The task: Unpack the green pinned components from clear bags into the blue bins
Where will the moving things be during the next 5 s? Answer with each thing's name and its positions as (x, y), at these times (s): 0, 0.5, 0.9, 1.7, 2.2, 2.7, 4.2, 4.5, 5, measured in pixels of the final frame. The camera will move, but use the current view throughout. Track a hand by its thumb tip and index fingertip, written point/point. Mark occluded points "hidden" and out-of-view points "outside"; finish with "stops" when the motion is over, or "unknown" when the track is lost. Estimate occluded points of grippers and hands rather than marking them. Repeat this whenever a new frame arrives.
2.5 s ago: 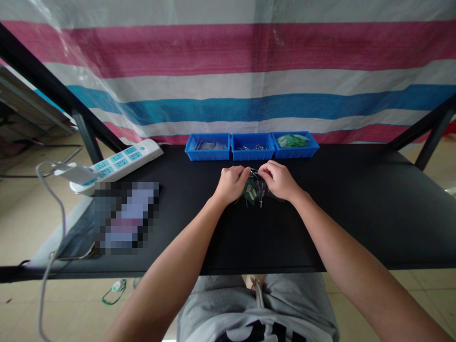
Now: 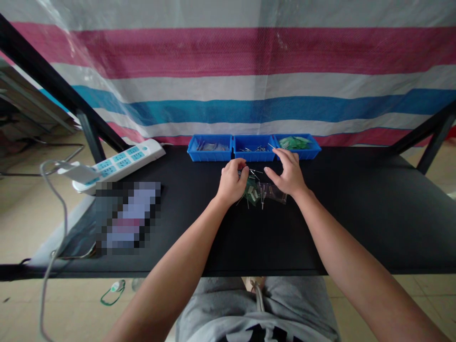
small metal pin: hidden hidden hidden (257, 173) (256, 174) (255, 172) (256, 174) (262, 155) hidden
left hand: (246, 168)/(246, 163) (247, 170)/(248, 164) (247, 172)/(250, 167) (250, 169)/(250, 174) (250, 170)/(250, 176) (250, 168)/(249, 180) (252, 173)/(251, 175) (251, 172)/(246, 163) (250, 174)/(247, 162)
right hand: (266, 168)/(270, 150) (262, 170)/(269, 149) (261, 173)/(260, 175) (264, 171)/(263, 176) (260, 171)/(261, 177) (260, 172)/(259, 177) (261, 175)/(259, 175) (267, 169)/(265, 160) (266, 171)/(268, 151)

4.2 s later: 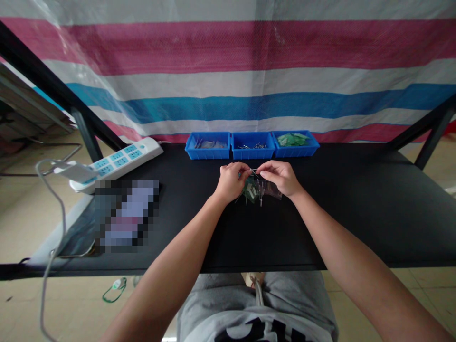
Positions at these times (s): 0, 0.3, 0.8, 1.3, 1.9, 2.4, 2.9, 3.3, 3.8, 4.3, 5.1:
small metal pin: (254, 171) (260, 152) hidden hidden hidden hidden hidden hidden hidden hidden hidden
small metal pin: hidden hidden hidden (252, 171) (254, 170) (253, 169) (254, 167) (255, 166) (254, 167) (255, 169) (269, 142)
left hand: (250, 171)/(249, 173) (249, 169)/(244, 161) (248, 171)/(245, 160) (246, 172)/(246, 165) (247, 169)/(247, 166) (247, 165)/(246, 177) (249, 167)/(249, 172) (250, 166)/(249, 177) (250, 168)/(251, 171) (252, 170)/(253, 171) (245, 170)/(247, 162)
right hand: (259, 173)/(257, 172) (266, 166)/(263, 157) (264, 168)/(266, 148) (257, 170)/(258, 175) (262, 170)/(261, 174) (258, 168)/(257, 171) (259, 163)/(259, 174) (259, 165)/(257, 170) (259, 171)/(257, 167) (263, 170)/(260, 170) (266, 168)/(268, 146)

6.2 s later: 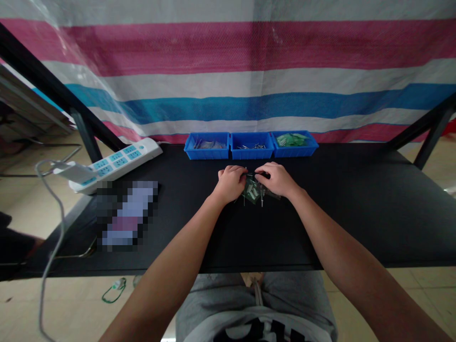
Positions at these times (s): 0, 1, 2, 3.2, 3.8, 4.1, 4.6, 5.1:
small metal pin: hidden hidden (251, 170) (253, 170) (252, 170) (251, 168) (260, 144) hidden
left hand: (244, 176)/(249, 173) (244, 175)/(249, 173) (249, 171)/(250, 164) (250, 170)/(252, 168) (247, 168)/(248, 170) (246, 169)/(248, 166) (240, 168)/(242, 163) (242, 169)/(244, 165)
right hand: (256, 176)/(254, 174) (254, 178)/(251, 177) (253, 171)/(251, 176) (255, 166)/(256, 176) (254, 173)/(255, 170) (256, 172)/(256, 172) (260, 167)/(259, 148) (258, 169)/(262, 145)

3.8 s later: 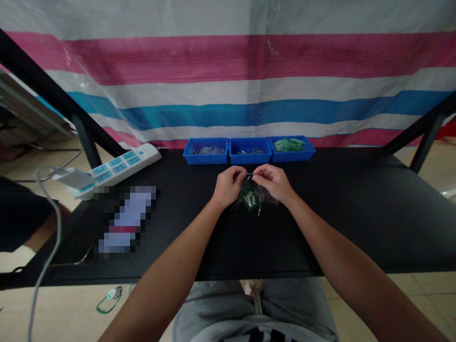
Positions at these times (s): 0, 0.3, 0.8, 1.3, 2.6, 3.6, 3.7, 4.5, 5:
small metal pin: (250, 175) (250, 173) (258, 150) hidden hidden hidden hidden hidden hidden
small clear zip bag: (268, 196) (268, 196) (268, 196) (268, 196) (267, 194) (265, 175) (261, 177) (253, 171) (252, 172)
left hand: (245, 173)/(246, 175) (245, 174)/(246, 171) (238, 173)/(240, 168) (241, 174)/(243, 170) (233, 174)/(240, 172) (250, 177)/(249, 170) (255, 181)/(253, 172) (245, 175)/(248, 173) (248, 173)/(250, 175)
right hand: (252, 178)/(253, 175) (254, 177)/(254, 177) (258, 172)/(257, 153) (256, 173)/(261, 150) (259, 188)/(259, 186) (262, 166)/(264, 168) (259, 168)/(261, 171) (257, 175)/(256, 173) (256, 180)/(254, 171)

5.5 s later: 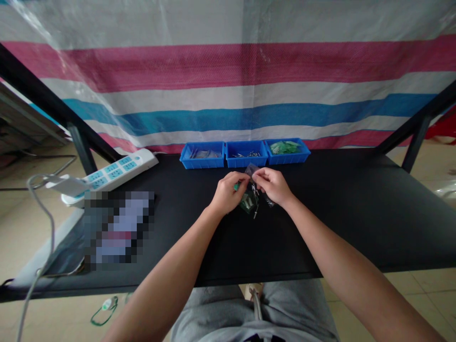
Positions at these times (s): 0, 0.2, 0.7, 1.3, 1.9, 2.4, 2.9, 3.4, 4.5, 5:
small clear zip bag: (252, 172) (247, 162) (211, 153) (205, 154) stops
clear bag of green components: (247, 202) (247, 202) (247, 202) (247, 202) (244, 198) (248, 193) (248, 177) (246, 179) (251, 172) (298, 140)
left hand: (247, 181)/(250, 182) (242, 177)/(244, 172) (219, 164)/(211, 154) (224, 169)/(219, 156) (234, 179)/(240, 179) (236, 180)/(240, 179) (243, 176)/(244, 177) (238, 178)/(245, 177) (238, 173)/(232, 159) (236, 175)/(235, 165)
right hand: (251, 176)/(253, 179) (255, 175)/(255, 174) (253, 182)/(251, 181) (252, 185)/(250, 184) (246, 203)/(246, 187) (244, 202)/(246, 191) (252, 178)/(251, 175) (250, 183)/(251, 181) (259, 172)/(257, 170) (288, 160)/(300, 143)

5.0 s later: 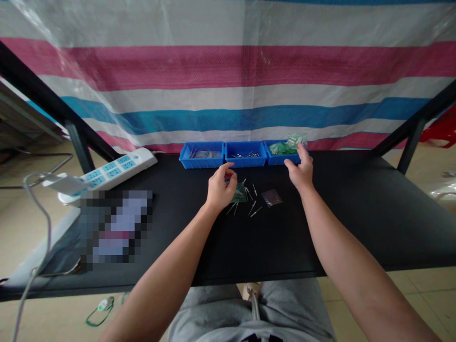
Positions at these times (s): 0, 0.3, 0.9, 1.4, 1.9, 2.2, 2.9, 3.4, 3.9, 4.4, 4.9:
small metal pin: hidden hidden hidden hidden hidden hidden (247, 184) (247, 180) (246, 178) (254, 163) hidden
left hand: (235, 175)/(234, 165) (235, 177)/(237, 168) (237, 180)/(240, 171) (228, 178)/(233, 169) (224, 180)/(233, 174) (232, 181)/(238, 174) (245, 179)/(242, 190) (242, 179)/(245, 181) (241, 176)/(241, 184) (240, 175)/(238, 170) (239, 179)/(240, 172)
right hand: (287, 161)/(298, 144) (288, 164)/(297, 150) (280, 168)/(289, 152) (270, 172)/(269, 173) (253, 187)/(259, 191) (254, 185)/(258, 189) (248, 182)/(249, 187) (250, 179)/(249, 187) (249, 181)/(248, 179) (260, 169)/(258, 167) (260, 172)/(260, 155)

